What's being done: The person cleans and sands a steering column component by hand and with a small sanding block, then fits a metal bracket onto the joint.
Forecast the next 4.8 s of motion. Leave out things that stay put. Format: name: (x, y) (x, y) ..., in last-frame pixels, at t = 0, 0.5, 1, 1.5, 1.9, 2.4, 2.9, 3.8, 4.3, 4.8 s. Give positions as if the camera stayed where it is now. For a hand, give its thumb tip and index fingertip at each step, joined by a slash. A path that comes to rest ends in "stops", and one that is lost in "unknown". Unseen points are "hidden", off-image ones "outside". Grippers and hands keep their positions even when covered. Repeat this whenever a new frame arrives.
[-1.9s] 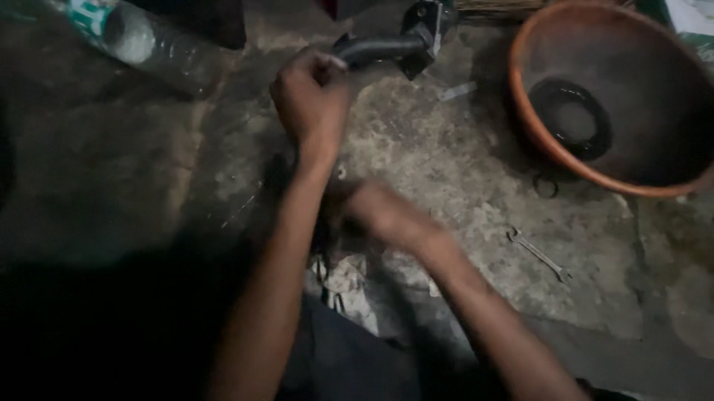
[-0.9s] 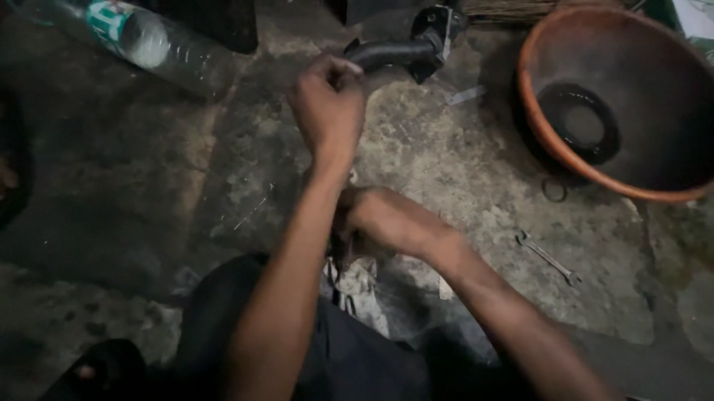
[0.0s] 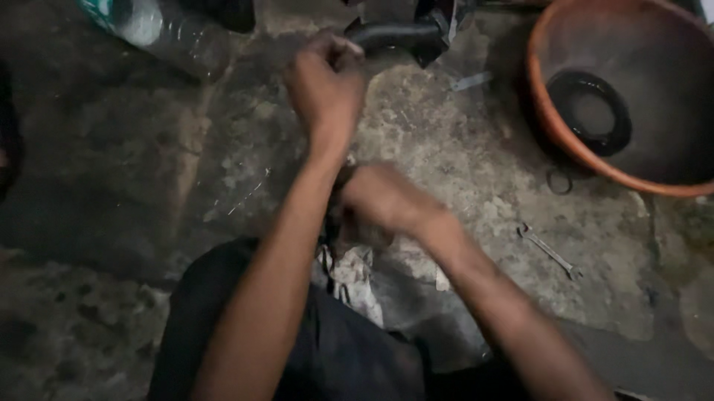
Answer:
small reddish-brown sandpaper piece: (344, 223) (354, 185) (346, 210) (349, 192) (351, 194) (360, 190) (459, 121) (458, 157) (444, 158) (446, 171)
left hand: (342, 55)/(352, 47) (343, 57)/(356, 52) (344, 57)/(356, 50) (347, 59)/(359, 54) (353, 51)/(357, 50) (360, 51)/(372, 44) (417, 87)/(430, 79) (456, 172)/(465, 139) (446, 174)/(459, 148) (436, 177)/(446, 153)
right hand: (345, 187)/(335, 197) (362, 189)/(348, 189) (364, 188)/(347, 185) (355, 185)/(353, 195) (366, 200)/(353, 199) (363, 193)/(351, 180) (449, 136)/(460, 121) (444, 176)/(463, 155) (435, 179)/(454, 159) (433, 179)/(445, 174)

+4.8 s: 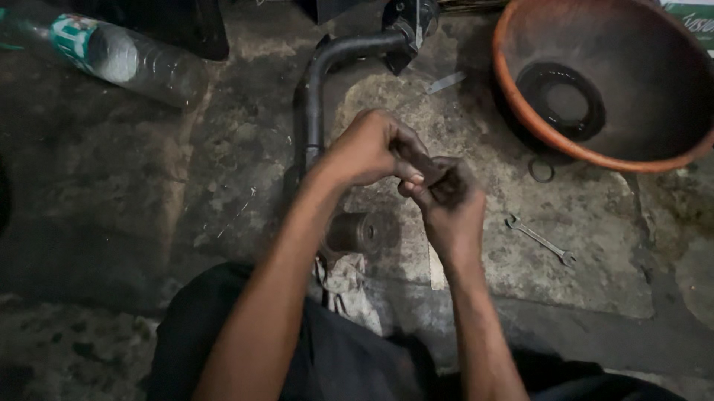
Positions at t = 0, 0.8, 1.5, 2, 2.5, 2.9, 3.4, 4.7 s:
small reddish-brown sandpaper piece: (425, 170) (333, 198) (334, 211) (343, 190) (337, 192) (342, 180) (330, 185) (339, 180)
left hand: (417, 178)/(423, 153) (346, 40)/(337, 44) (341, 44)/(331, 50) (337, 44)/(332, 51) (340, 45)/(330, 49) (338, 49)/(332, 53) (338, 42)/(336, 53) (335, 42)/(329, 46)
right hand: (413, 180)/(424, 174) (353, 192)/(356, 196) (354, 218)/(352, 216) (365, 191)/(365, 195) (355, 211)/(361, 229) (359, 182)/(359, 196) (347, 203)/(346, 203) (347, 195)/(333, 195)

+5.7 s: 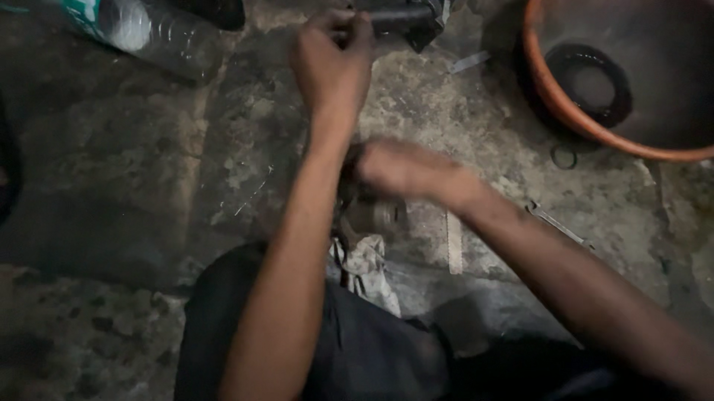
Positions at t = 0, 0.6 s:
right hand: (373, 196)/(371, 202) (366, 179)/(349, 185)

